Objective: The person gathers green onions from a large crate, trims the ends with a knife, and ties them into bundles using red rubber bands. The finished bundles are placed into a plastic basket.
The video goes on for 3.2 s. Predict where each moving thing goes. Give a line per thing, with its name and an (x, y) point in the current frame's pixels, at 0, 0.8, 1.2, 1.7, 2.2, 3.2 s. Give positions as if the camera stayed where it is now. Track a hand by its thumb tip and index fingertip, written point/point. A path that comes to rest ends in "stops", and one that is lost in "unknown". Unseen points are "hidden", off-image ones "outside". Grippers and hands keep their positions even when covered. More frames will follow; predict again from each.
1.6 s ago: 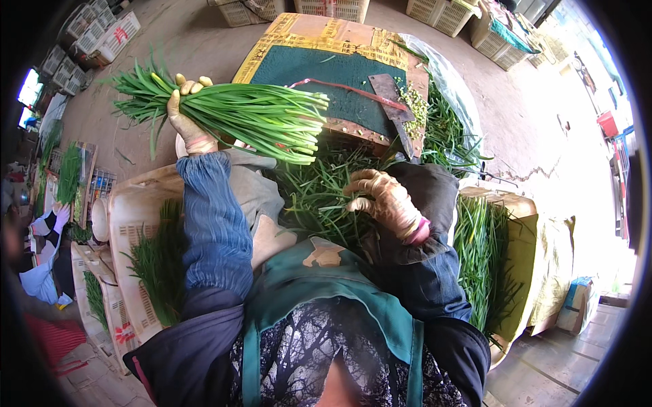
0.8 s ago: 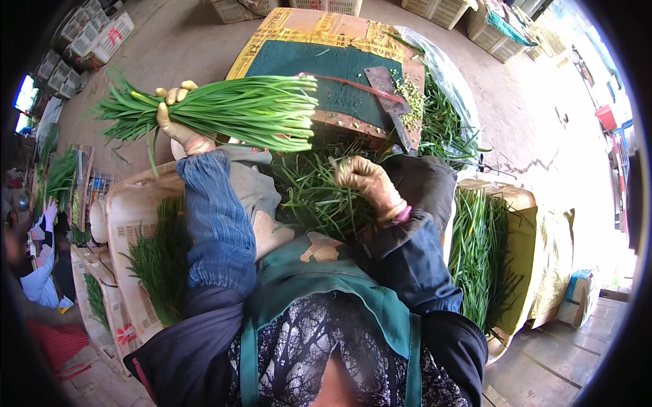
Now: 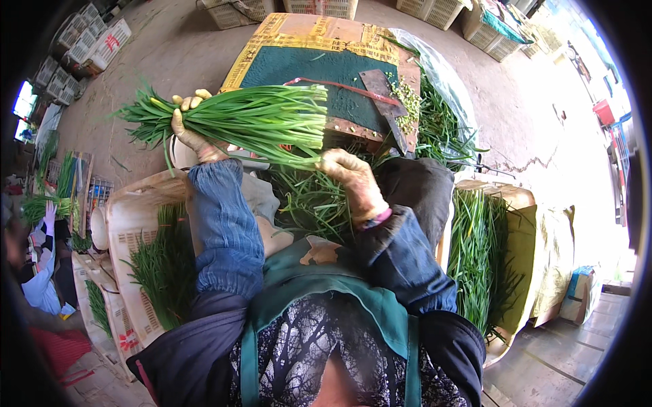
trimmed bunch of green onions: (232, 117) (228, 128) (219, 127) (228, 130) (233, 129) (237, 129)
left hand: (176, 111)/(174, 98) (176, 116)/(173, 104) (171, 118)/(167, 108) (183, 116)/(180, 101) (191, 111)/(189, 95) (193, 113)/(191, 102)
right hand: (323, 165)/(319, 164) (304, 150)/(298, 144) (334, 167)/(330, 164) (326, 142)/(322, 139) (315, 154)/(312, 136) (311, 151)/(309, 141)

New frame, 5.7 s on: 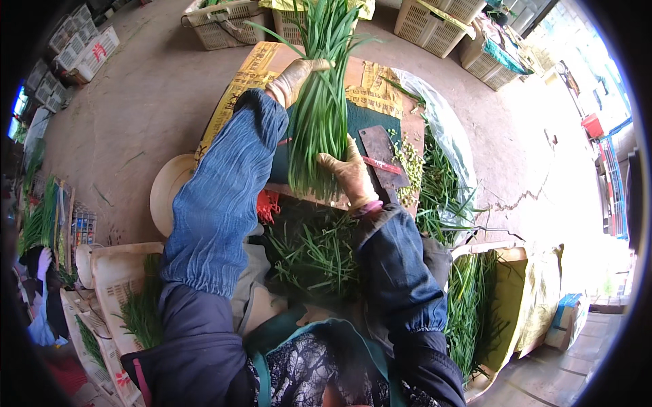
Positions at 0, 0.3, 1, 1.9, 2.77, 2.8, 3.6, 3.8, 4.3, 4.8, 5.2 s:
trimmed bunch of green onions: (322, 97) (318, 117) (306, 111) stops
leafy bunch of green onions: hidden hidden hidden hidden hidden hidden (471, 323) (469, 317) (451, 318) (505, 319) (584, 313)
left hand: (332, 61)/(335, 64) (297, 73)/(295, 75) (248, 121)/(247, 108) (437, 219)/(441, 202) (448, 232)/(455, 222) (450, 235)/(457, 225) (458, 318)/(458, 280) (458, 323)/(468, 289) (451, 299)/(455, 292) (469, 296)/(481, 263) (503, 319)/(510, 329)
right hand: (318, 157)/(337, 130) (319, 151)/(341, 134) (388, 256)/(394, 234) (467, 254)/(473, 249) (418, 261)/(449, 242) (418, 258)/(446, 241) (483, 301)/(491, 278) (478, 311)/(492, 286) (460, 311)/(462, 291) (539, 295)/(544, 290) (594, 336)/(597, 337)

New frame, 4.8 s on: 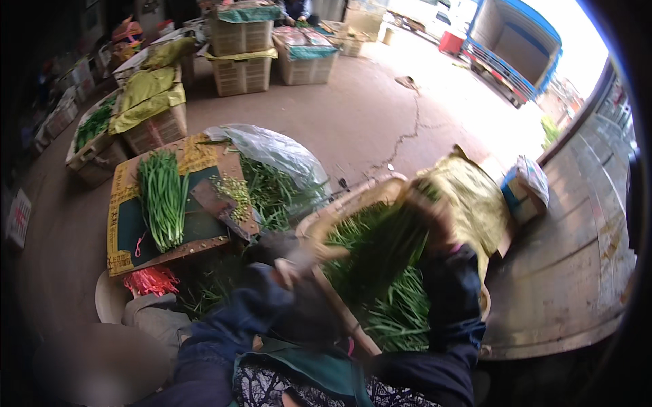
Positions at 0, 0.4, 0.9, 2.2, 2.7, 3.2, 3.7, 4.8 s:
leafy bunch of green onions: (389, 244) (350, 154) (200, 221) (207, 227) (188, 180) (181, 157) (143, 225) (109, 288)
left hand: (345, 252)/(339, 220) (254, 231)/(327, 242) (190, 247)/(233, 257) (197, 253)/(221, 245) (189, 211)/(191, 188) (189, 189)/(189, 163) (131, 235)/(162, 214) (62, 274)/(60, 254)
right hand: (406, 199)/(409, 191) (421, 151)/(426, 146) (212, 316)/(191, 325) (255, 260)/(246, 260) (186, 193)/(198, 157) (168, 181)/(171, 169) (119, 227)/(135, 168) (209, 288)/(198, 266)

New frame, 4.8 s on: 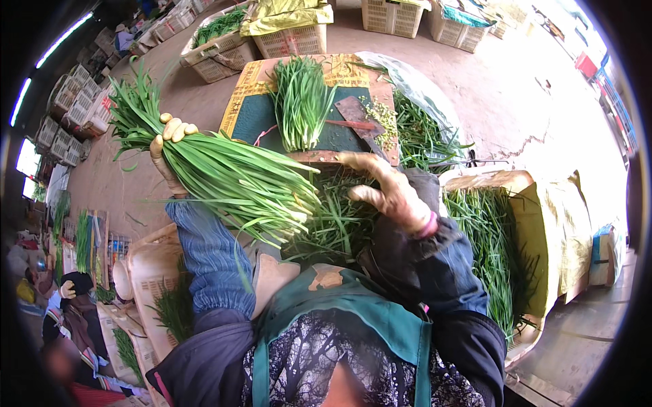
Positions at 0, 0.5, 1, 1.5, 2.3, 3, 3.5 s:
leafy bunch of green onions: (219, 168) (220, 171) (223, 167) (222, 169) (217, 171) (209, 171) (203, 167)
left hand: (159, 140)/(165, 119) (160, 144)/(165, 123) (161, 145)/(163, 125) (168, 143)/(171, 122) (155, 144)/(158, 123) (142, 147)/(145, 129) (136, 154)/(136, 134)
right hand: (351, 200)/(346, 173) (326, 200)/(319, 189) (353, 236)/(347, 230) (306, 205)/(299, 194) (317, 200)/(316, 195) (342, 209)/(337, 198) (337, 230)/(335, 218)

